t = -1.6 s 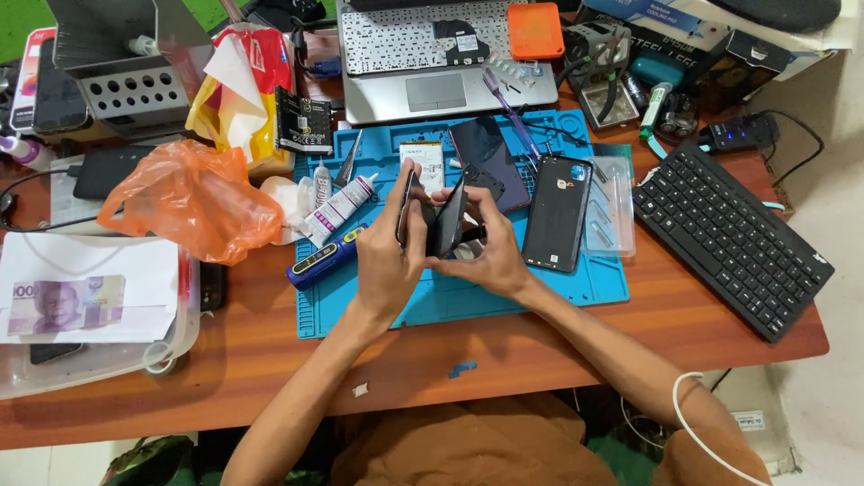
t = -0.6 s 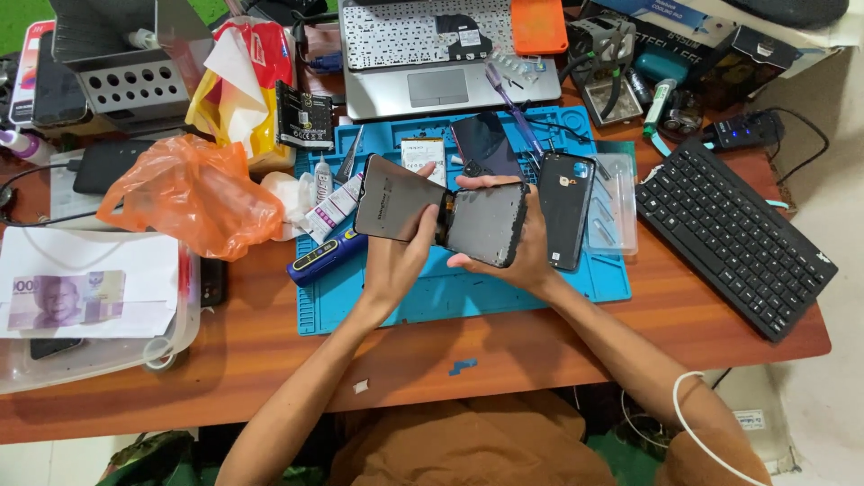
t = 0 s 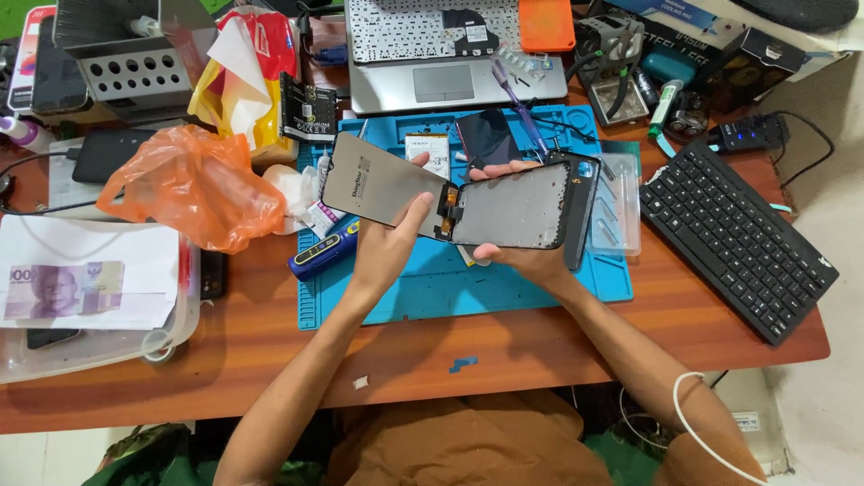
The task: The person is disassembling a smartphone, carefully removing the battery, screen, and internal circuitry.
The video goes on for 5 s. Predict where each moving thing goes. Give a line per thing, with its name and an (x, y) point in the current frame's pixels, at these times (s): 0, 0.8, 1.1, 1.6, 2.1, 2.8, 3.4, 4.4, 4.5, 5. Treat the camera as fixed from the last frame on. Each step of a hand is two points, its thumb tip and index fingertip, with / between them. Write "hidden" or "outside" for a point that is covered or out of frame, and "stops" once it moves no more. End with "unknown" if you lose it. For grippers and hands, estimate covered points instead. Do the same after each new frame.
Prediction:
phone screen panel with orange flex cable: (386, 186) (371, 184) (345, 175) (298, 162) (351, 176) (400, 192) (408, 199) stops
gray phone chassis with black rim: (509, 207) (537, 203) (572, 180) (473, 209) (439, 250) (451, 264) stops
clear plastic tool case: (616, 205) (616, 205) (616, 205) (616, 205) (616, 205) (613, 212) (615, 198) (652, 173) (652, 173) (643, 175)
left hand: (425, 193)/(421, 154) (409, 181)/(403, 147) (384, 171)/(372, 134) (326, 156)/(324, 133) (365, 172)/(367, 156) (417, 200)/(415, 171) (420, 211)/(425, 188) (427, 207)/(418, 184) (428, 207)/(418, 183) (429, 208)/(425, 184)
right hand: (464, 260)/(506, 169) (492, 250)/(533, 171) (508, 212)/(570, 158) (478, 199)/(475, 180) (464, 225)/(450, 189) (612, 170)/(615, 158) (624, 171)/(638, 150) (657, 138)/(660, 126) (645, 138)/(653, 129) (638, 149)/(646, 127)

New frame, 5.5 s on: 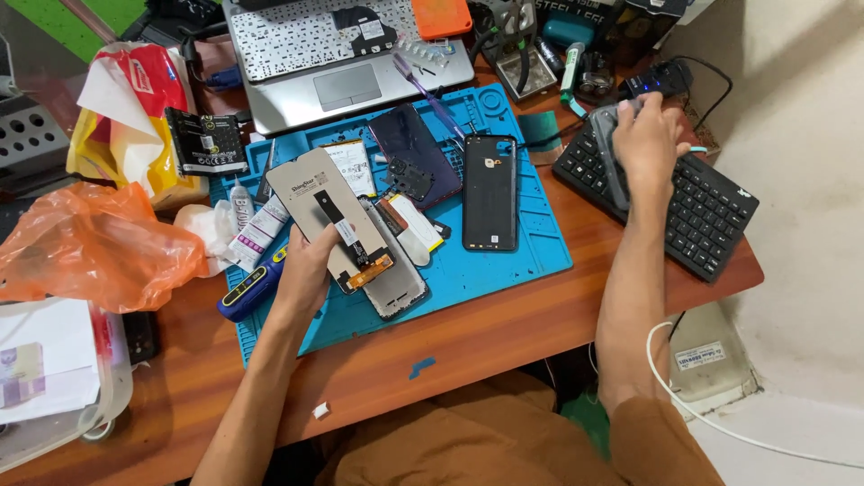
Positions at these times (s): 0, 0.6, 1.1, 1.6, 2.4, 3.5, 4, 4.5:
phone screen panel with orange flex cable: (329, 217) (328, 219) (327, 219) (329, 219) (331, 221) (499, 161) (534, 149) (501, 146)
black phone back cover: (489, 192) (490, 201) (553, 186) stops
metal tweezers: hidden hidden (477, 167) (477, 167) (455, 158) (632, 123) (640, 119) (637, 131)
left hand: (348, 218)/(342, 191) (354, 219)/(343, 195) (352, 220)/(342, 193) (351, 223)/(342, 197) (353, 228)/(345, 200) (524, 166)/(499, 156) (556, 156)/(536, 140) (521, 156)/(505, 137)
right hand: (625, 103)/(634, 105) (503, 152)/(504, 144) (553, 135)/(552, 131) (483, 161)/(482, 139) (462, 172)/(470, 167) (621, 135)/(635, 118) (626, 138)/(645, 121) (629, 110)/(649, 101)

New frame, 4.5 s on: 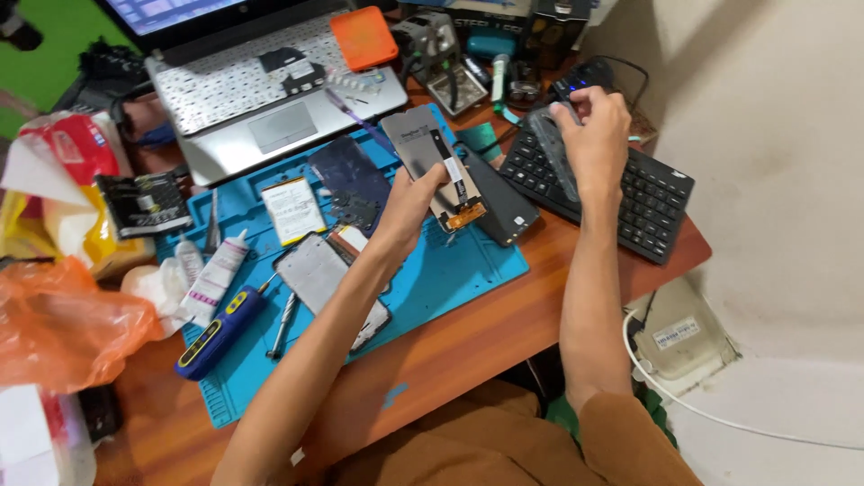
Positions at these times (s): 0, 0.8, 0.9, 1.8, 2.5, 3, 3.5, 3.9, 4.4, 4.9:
phone screen panel with orange flex cable: (432, 167) (242, 251) (241, 254) (197, 256) (211, 258) stops
metal tweezers: (563, 133) (561, 155) stops
small black motherboard cover: (352, 209) (352, 209) (352, 209) (404, 250) (381, 269) stops
left hand: (450, 175)/(437, 157) (261, 247)/(263, 223) (258, 248)/(261, 223) (219, 247)/(214, 237) (235, 248)/(224, 234) stops
right hand: (551, 115)/(568, 103) (332, 243)/(354, 179) (339, 241)/(355, 189) (415, 228)/(409, 231) (371, 213)/(381, 185) (397, 181)/(388, 173) (402, 180)/(388, 168) (394, 184)/(387, 166) (396, 188)/(398, 165) (388, 178)/(391, 167)

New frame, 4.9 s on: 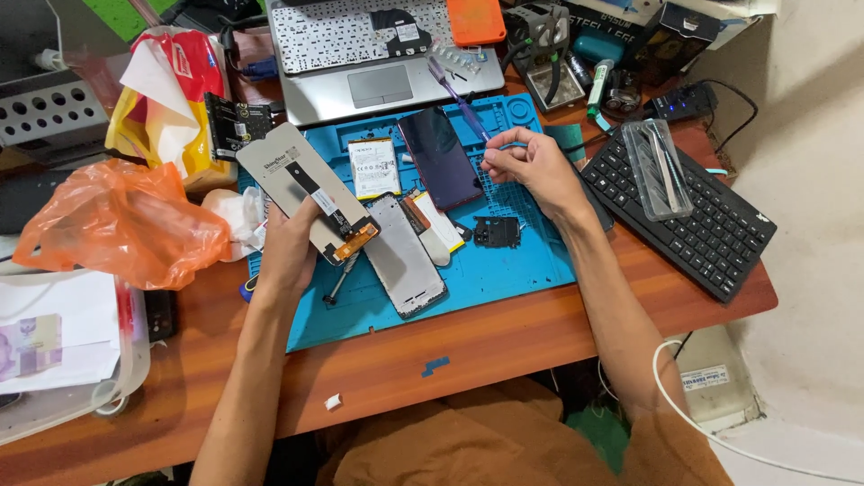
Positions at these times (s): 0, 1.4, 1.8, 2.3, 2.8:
phone screen panel with orange flex cable: (306, 193) (307, 193) (309, 194) (314, 196) (325, 193)
purple toothbrush: (460, 103) (505, 65) (503, 93) stops
red smartphone with dark screen: (440, 158) (440, 158) (440, 158) (428, 149) (415, 142)
left hand: (330, 189)/(319, 171) (322, 191)/(315, 176) (328, 190)/(319, 172) (336, 191)/(327, 167) (346, 185)/(341, 161)
right hand: (485, 154)/(488, 144) (512, 99)/(516, 93) (455, 123)/(475, 109) (411, 165)/(447, 118) (409, 165)/(434, 103)

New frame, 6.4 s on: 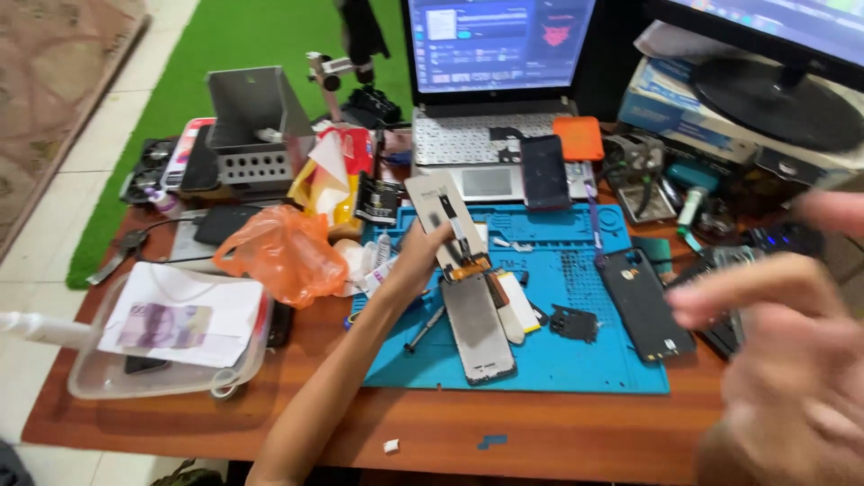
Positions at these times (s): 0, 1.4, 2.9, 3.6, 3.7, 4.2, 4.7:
phone screen panel with orange flex cable: (447, 224) (457, 265) (546, 181) stops
white battery with yellow edges: (518, 302) (518, 302) (518, 302) (518, 302) (518, 302) (513, 303) (533, 287)
left hand: (456, 224)/(460, 218) (473, 270)/(478, 254) (438, 246)/(449, 225) (464, 290)/(469, 266) stops
right hand: (770, 300)/(808, 240) (486, 308)/(482, 292) (537, 228)/(575, 206) (513, 286)/(511, 274) (514, 291)/(510, 271) (513, 293)/(504, 281) (541, 274)/(538, 261)

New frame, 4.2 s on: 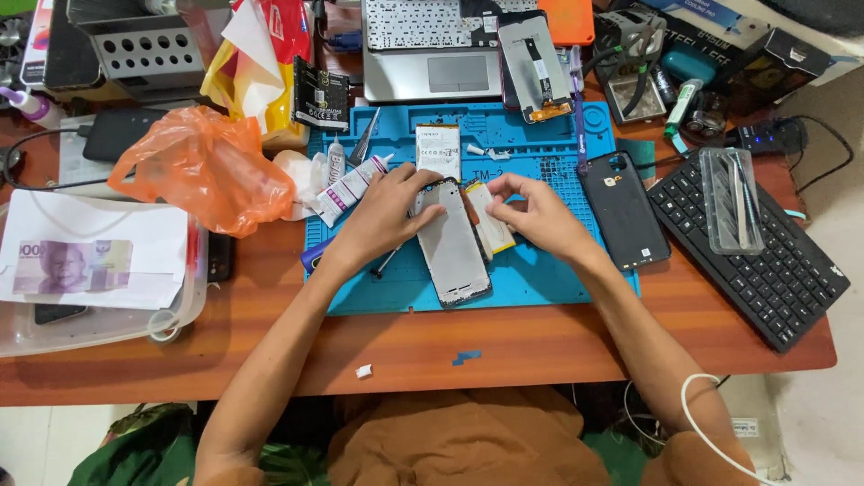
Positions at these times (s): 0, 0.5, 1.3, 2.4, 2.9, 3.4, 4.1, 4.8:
phone screen panel with orange flex cable: (536, 68) (536, 68) (536, 68) hidden hidden (520, 80) (512, 80) (512, 68)
red smartphone with dark screen: (508, 81) (508, 81) (508, 81) (515, 47) (494, 61) (490, 69) (485, 78) (488, 68)
white battery with yellow edges: (489, 217) (511, 199) (517, 205) stops
left hand: (442, 206)/(442, 177) (441, 201)/(436, 177) (426, 188)/(429, 175) (422, 185)/(425, 175) (420, 186)/(424, 176) (424, 190)/(426, 176) stops
right hand: (490, 207)/(481, 193) (521, 184)/(518, 168) (517, 166)/(521, 159) (571, 40)/(519, 48) (515, 95)/(517, 79) (501, 110)/(526, 81) (502, 120)/(538, 82) (501, 95)/(536, 75)

